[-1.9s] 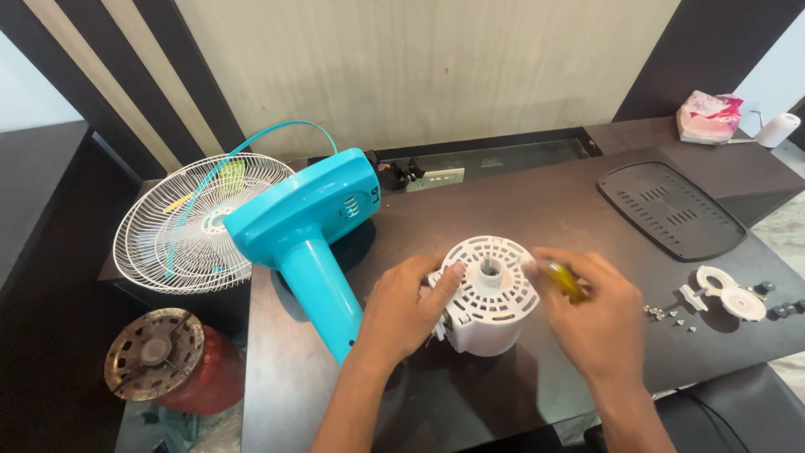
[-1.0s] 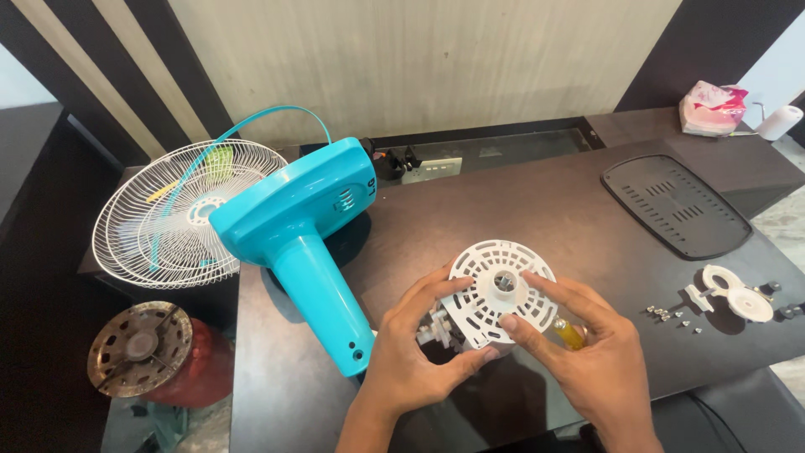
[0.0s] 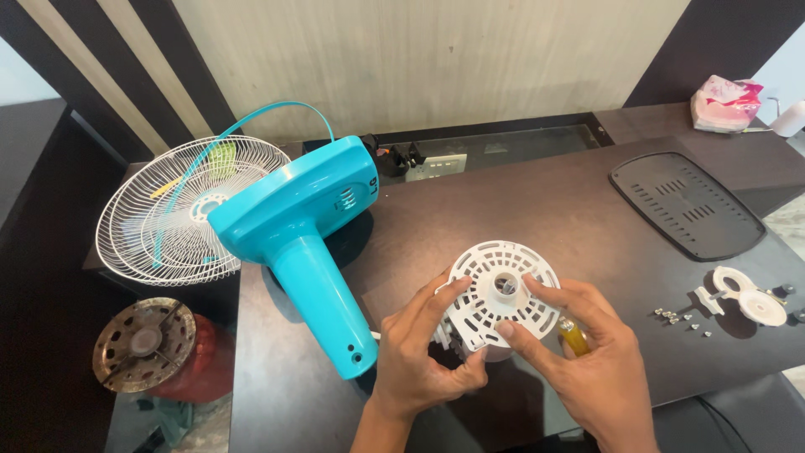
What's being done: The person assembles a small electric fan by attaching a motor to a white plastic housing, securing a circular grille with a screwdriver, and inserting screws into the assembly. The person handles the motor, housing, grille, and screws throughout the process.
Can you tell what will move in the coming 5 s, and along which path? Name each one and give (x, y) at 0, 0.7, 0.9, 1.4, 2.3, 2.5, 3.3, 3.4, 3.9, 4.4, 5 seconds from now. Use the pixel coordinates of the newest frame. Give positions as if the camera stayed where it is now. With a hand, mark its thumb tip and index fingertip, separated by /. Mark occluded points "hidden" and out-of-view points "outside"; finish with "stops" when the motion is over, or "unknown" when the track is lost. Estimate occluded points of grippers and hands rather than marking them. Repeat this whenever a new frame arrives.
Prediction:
yellow-handled screwdriver: (574, 337) (577, 347) (580, 347) (577, 351) (581, 351) (579, 346) (583, 344) (585, 346) (577, 350) (589, 313) (603, 339)
left hand: (482, 352)/(467, 281) (481, 358)/(440, 337) (474, 361)/(456, 341) (481, 351)/(486, 342) (485, 351)/(489, 336) (483, 348)/(485, 335) (474, 355)/(475, 348) (477, 357)/(474, 351) (493, 361)/(484, 345) (472, 351)/(474, 344) (474, 347)/(476, 342)
right hand: (506, 328)/(520, 287) (509, 336)/(525, 292) (512, 338)/(530, 294) (510, 336)/(531, 291) (503, 358)/(528, 289) (503, 354)/(528, 290) (504, 355)/(529, 295) (506, 355)/(533, 297) (515, 361)/(535, 298) (595, 350)/(622, 280) (609, 359)/(556, 342)

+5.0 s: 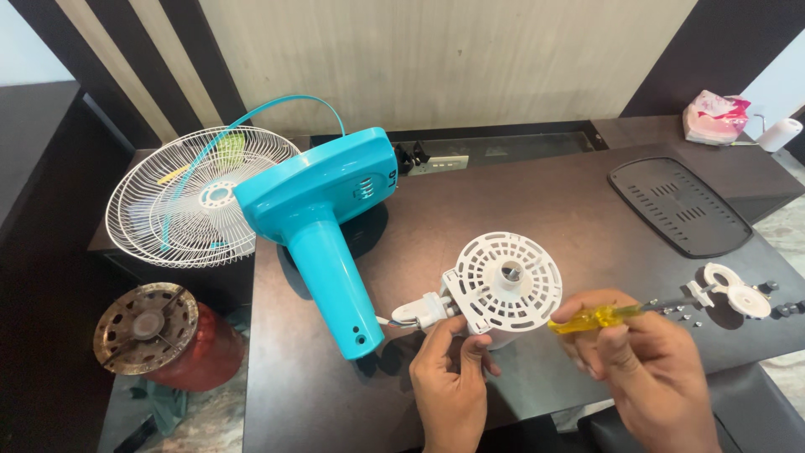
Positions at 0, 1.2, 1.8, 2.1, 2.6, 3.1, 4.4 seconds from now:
yellow-handled screwdriver: (609, 317) (543, 336) (584, 372) (549, 342) (561, 355) (567, 363) (527, 340)
left hand: (483, 328)/(485, 325) (478, 335)/(485, 333) stops
right hand: (616, 333)/(564, 322) (560, 322)/(558, 313) (572, 389)/(566, 359) (576, 351)/(575, 353) (585, 357)/(588, 357) (565, 382)/(575, 358) (555, 332)/(548, 333)

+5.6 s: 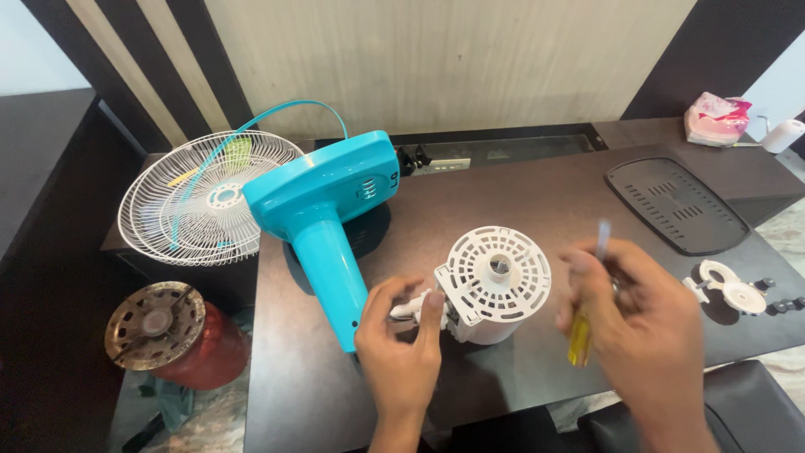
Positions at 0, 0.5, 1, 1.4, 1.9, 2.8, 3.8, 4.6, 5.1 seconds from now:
yellow-handled screwdriver: (586, 315) (512, 236) (515, 236) (531, 218) (485, 231) (468, 239) (486, 235) (524, 230) (537, 238)
left hand: (436, 296)/(419, 286) (445, 277)/(444, 271) (441, 273)/(443, 279) (446, 275)/(443, 278) (457, 276)/(450, 265) (458, 275)/(451, 263) (463, 277)/(452, 264) (442, 274)/(448, 275) (445, 270)/(451, 267)
right hand: (573, 264)/(564, 260) (483, 249)/(500, 228) (480, 246)/(502, 231) (513, 215)/(512, 206) (494, 224)/(489, 213) (493, 220)/(468, 209) (496, 207)/(487, 208) (489, 240)/(499, 247) (503, 233)/(502, 248)

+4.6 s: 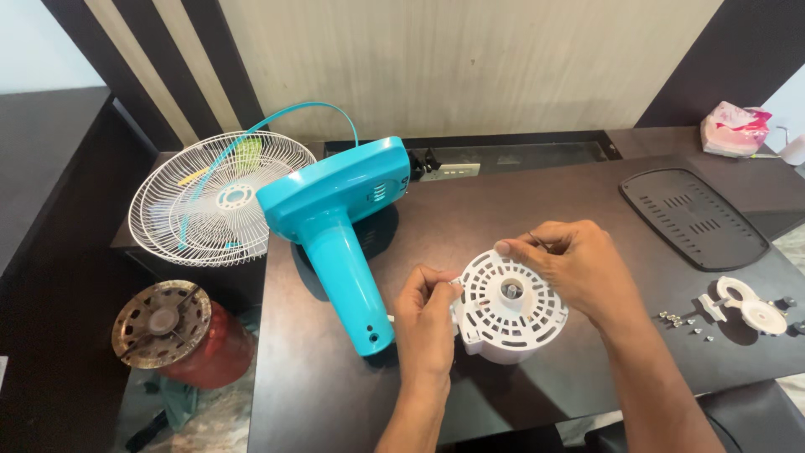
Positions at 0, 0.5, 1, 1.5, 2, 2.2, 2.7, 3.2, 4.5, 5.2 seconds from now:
white fan motor housing with round grille: (509, 306) (510, 309) (524, 313) (520, 315) (522, 314) (517, 317) (516, 310) (522, 313) (517, 322) (515, 320)
yellow-handled screwdriver: (538, 242) (551, 250) (567, 277) (583, 306) (586, 328) (585, 340) (599, 352) (614, 366) hidden (606, 373)
left hand: (452, 284)/(459, 285) (457, 280)/(462, 277) (467, 291)/(475, 272) (467, 285)/(474, 270) (543, 372)/(506, 286) (532, 376)/(513, 299) (516, 372)/(513, 337) (525, 366)/(529, 343) (573, 354)/(561, 341) (547, 365)/(451, 269)
right hand: (502, 251)/(512, 258) (517, 244)/(515, 259) (565, 245)/(539, 252) (585, 254)/(547, 261) (566, 289)/(545, 276) (565, 301)/(544, 285) (539, 365)/(557, 317) (545, 364)/(549, 350) (586, 339)/(564, 321) (560, 375)/(569, 301)

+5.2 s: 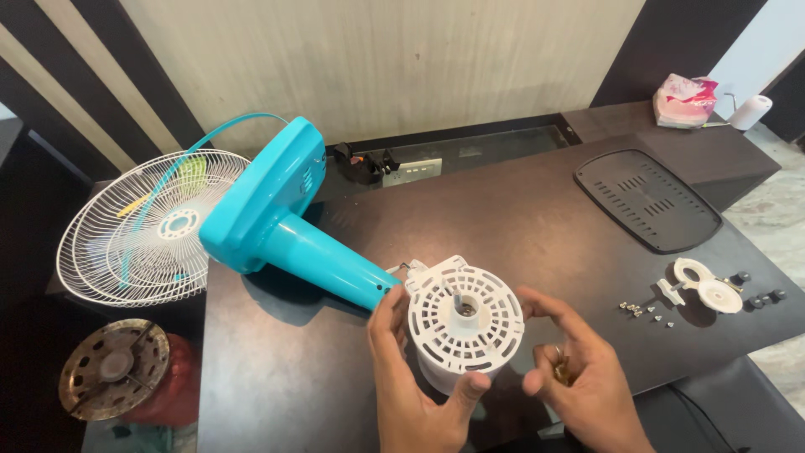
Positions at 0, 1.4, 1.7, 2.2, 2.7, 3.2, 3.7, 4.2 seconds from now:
white fan motor housing with round grille: (465, 326) (473, 324) (474, 325) (475, 317) (466, 338) (467, 358) (471, 356) (472, 367)
turquoise fan base with stem: (275, 224) (280, 219) (270, 224) (274, 230) (284, 243) stops
left hand: (491, 373)/(394, 282) (331, 273)/(336, 263) (331, 277)/(333, 264) (347, 278)/(351, 268) (441, 362)/(415, 302) (470, 347)/(476, 344) (460, 344)/(484, 340) (476, 340)/(484, 338)
right hand: (517, 375)/(523, 297) (453, 396)/(484, 309) (452, 389)/(486, 310) (451, 383)/(484, 312) (462, 385)/(481, 324) (449, 425)/(481, 306) (463, 419)/(472, 318) (466, 416)/(471, 314)

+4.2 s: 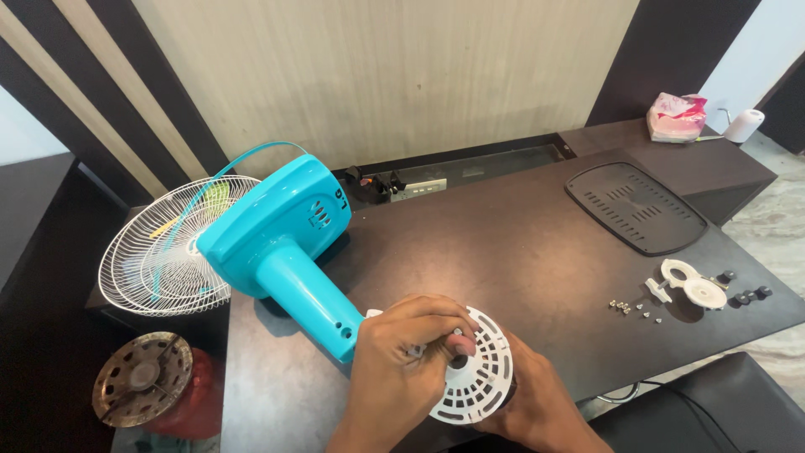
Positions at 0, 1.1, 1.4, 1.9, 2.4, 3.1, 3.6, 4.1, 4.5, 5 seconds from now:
white fan motor housing with round grille: (463, 365) (463, 365) (458, 379) (459, 381) (459, 359) (471, 325) (463, 320) (461, 320) (455, 315) (455, 313)
left hand: (461, 337)/(467, 335) (462, 376)/(464, 340) (460, 375)/(456, 363) (454, 371)/(467, 362) (471, 325)/(467, 315) (471, 297)/(484, 282) (464, 285)/(477, 279) (467, 289)/(473, 287) (458, 271)/(461, 270) (456, 275)/(459, 272)
right hand: (462, 416)/(465, 317) (462, 413)/(471, 323) (457, 419)/(474, 324) (453, 406)/(467, 320) (439, 430)/(485, 313) (492, 382)/(469, 272) (482, 376)/(480, 272) (549, 320)/(549, 276) (547, 316)/(544, 290) (527, 336)/(526, 310)

